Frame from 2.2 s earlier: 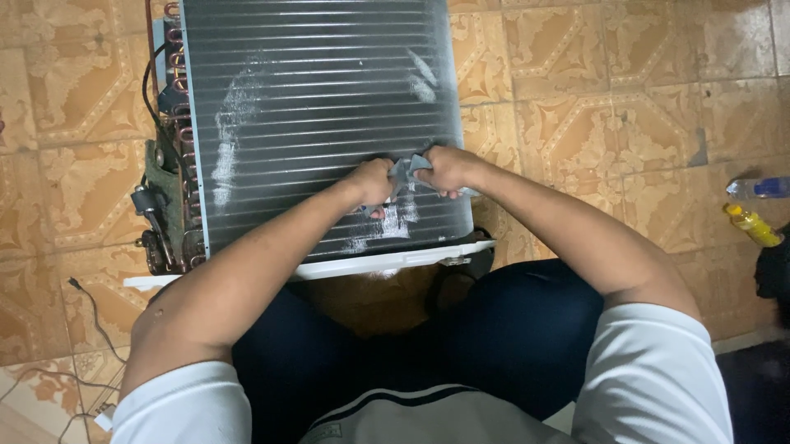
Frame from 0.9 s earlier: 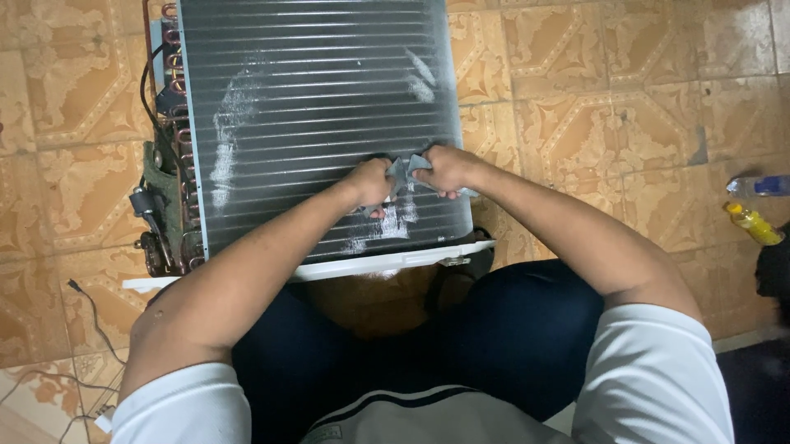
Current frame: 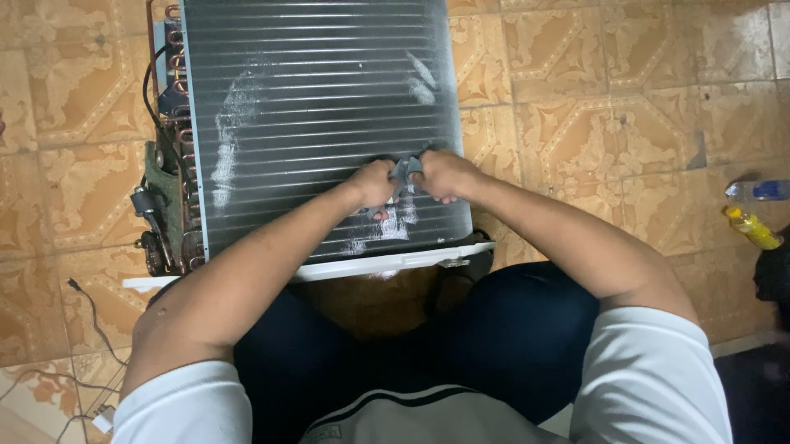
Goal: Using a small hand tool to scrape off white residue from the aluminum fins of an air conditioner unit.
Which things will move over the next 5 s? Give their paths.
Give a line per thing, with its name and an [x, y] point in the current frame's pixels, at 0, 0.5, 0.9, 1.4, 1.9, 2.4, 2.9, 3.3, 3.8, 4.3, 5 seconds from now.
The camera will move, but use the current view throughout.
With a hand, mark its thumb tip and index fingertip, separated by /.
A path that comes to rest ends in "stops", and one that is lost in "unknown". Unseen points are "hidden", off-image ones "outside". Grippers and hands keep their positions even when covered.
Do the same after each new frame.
left hand: [402, 193]/[403, 187] [400, 190]/[402, 185] [395, 172]/[394, 166] [399, 186]/[399, 186] [398, 187]/[398, 182] [398, 189]/[398, 182] [393, 186]/[396, 182] [397, 191]/[397, 183] [397, 195]/[400, 189] [395, 184]/[399, 182] [392, 194]/[395, 187]
right hand: [419, 179]/[429, 185] [416, 179]/[427, 187] [419, 162]/[429, 157] [421, 172]/[430, 176] [421, 172]/[429, 179] [421, 172]/[430, 180] [418, 175]/[432, 187] [420, 175]/[432, 183] [418, 177]/[431, 192] [416, 176]/[428, 185] [419, 175]/[430, 181]

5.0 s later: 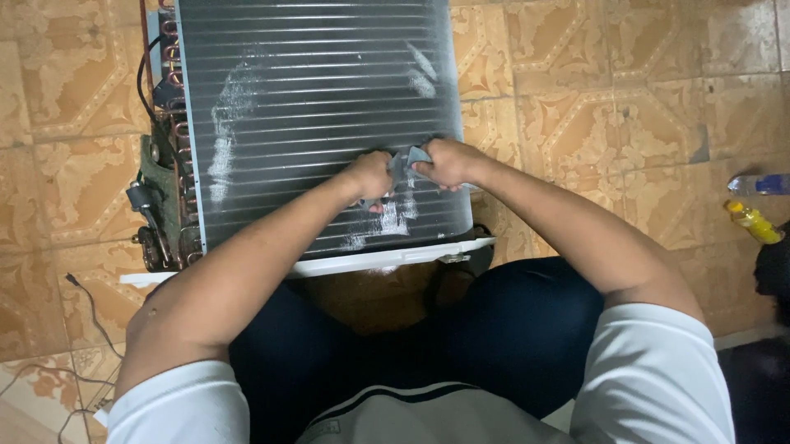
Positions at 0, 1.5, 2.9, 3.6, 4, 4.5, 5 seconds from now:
right hand: [420, 169]/[431, 176] [426, 181]/[435, 193] [419, 179]/[431, 189] [427, 175]/[429, 160] stops

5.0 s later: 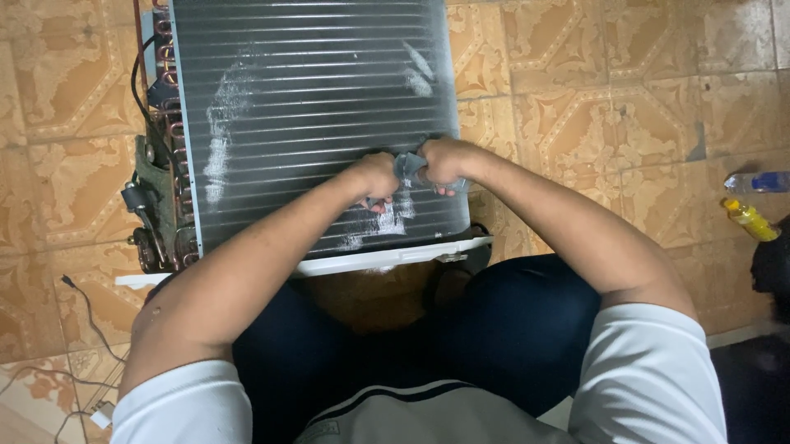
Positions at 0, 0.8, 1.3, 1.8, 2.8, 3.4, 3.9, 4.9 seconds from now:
left hand: [393, 182]/[391, 190] [394, 184]/[399, 174] [395, 181]/[402, 177] [386, 176]/[390, 165] [389, 183]/[393, 177] [391, 183]/[392, 186] [393, 182]/[395, 183] [395, 180]/[400, 170]
right hand: [425, 174]/[427, 162] [419, 179]/[418, 162] [417, 178]/[411, 165] [418, 178]/[412, 165] [419, 174]/[416, 156] [420, 174]/[417, 167] [418, 176]/[420, 187] [415, 175]/[412, 172]

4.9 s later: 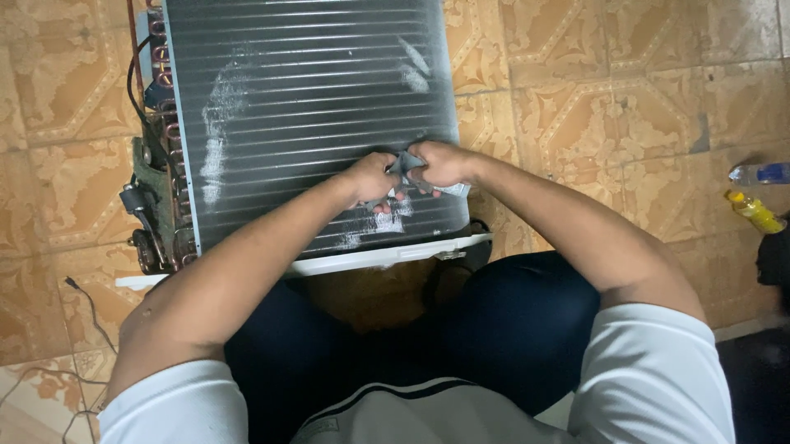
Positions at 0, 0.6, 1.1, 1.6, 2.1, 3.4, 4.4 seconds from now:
left hand: [395, 180]/[400, 170] [381, 173]/[380, 158] [385, 183]/[387, 168] [387, 186]/[389, 174] [387, 187]/[389, 176] [392, 185]/[393, 177] [381, 176]/[387, 166]
right hand: [414, 174]/[412, 171] [416, 167]/[413, 148] [417, 173]/[415, 155] [418, 177]/[416, 165] [419, 179]/[420, 188] [418, 179]/[418, 192] [419, 173]/[417, 165]

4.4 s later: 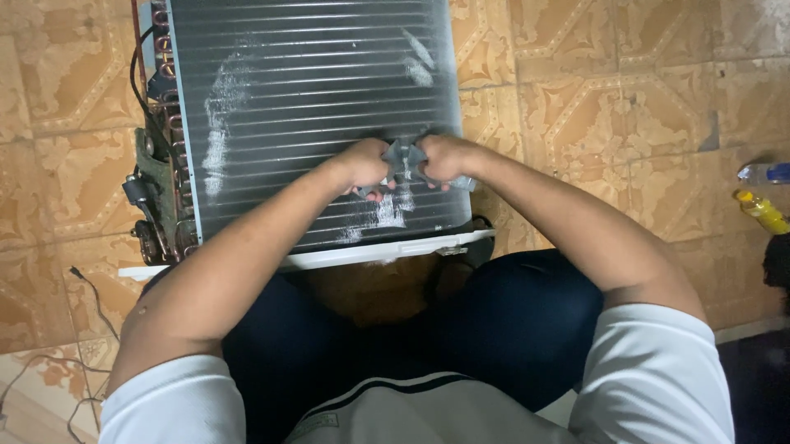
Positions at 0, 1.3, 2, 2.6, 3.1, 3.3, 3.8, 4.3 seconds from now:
left hand: [386, 171]/[392, 161] [395, 179]/[400, 176] [396, 180]/[403, 173] [393, 178]/[402, 171] [377, 169]/[382, 155] [384, 178]/[385, 161] [385, 182]/[391, 168] [385, 180]/[392, 167]
right hand: [425, 168]/[423, 160] [424, 175]/[424, 181] [418, 173]/[417, 166] [419, 173]/[413, 169] [421, 164]/[418, 149] [421, 170]/[417, 154] [422, 172]/[419, 155] [423, 173]/[423, 159]

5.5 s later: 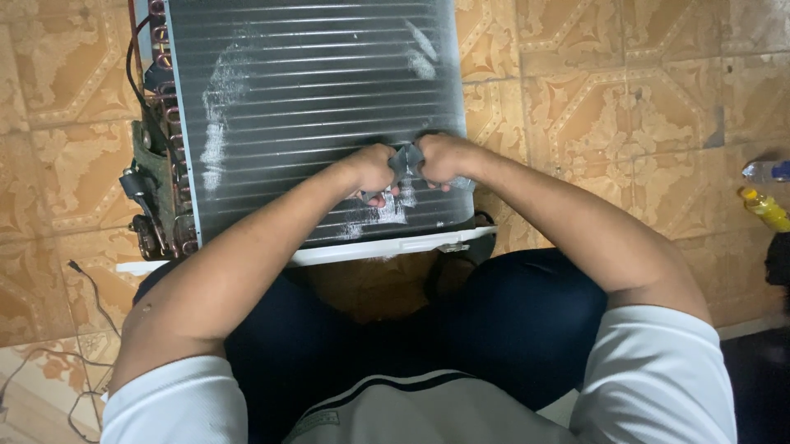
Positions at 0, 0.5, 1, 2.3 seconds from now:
left hand: [388, 176]/[396, 162] [391, 179]/[397, 165] [392, 177]/[398, 167] [391, 159]/[397, 147]
right hand: [428, 171]/[429, 176] [427, 171]/[429, 179] [429, 171]/[430, 179] [424, 152]/[421, 131]

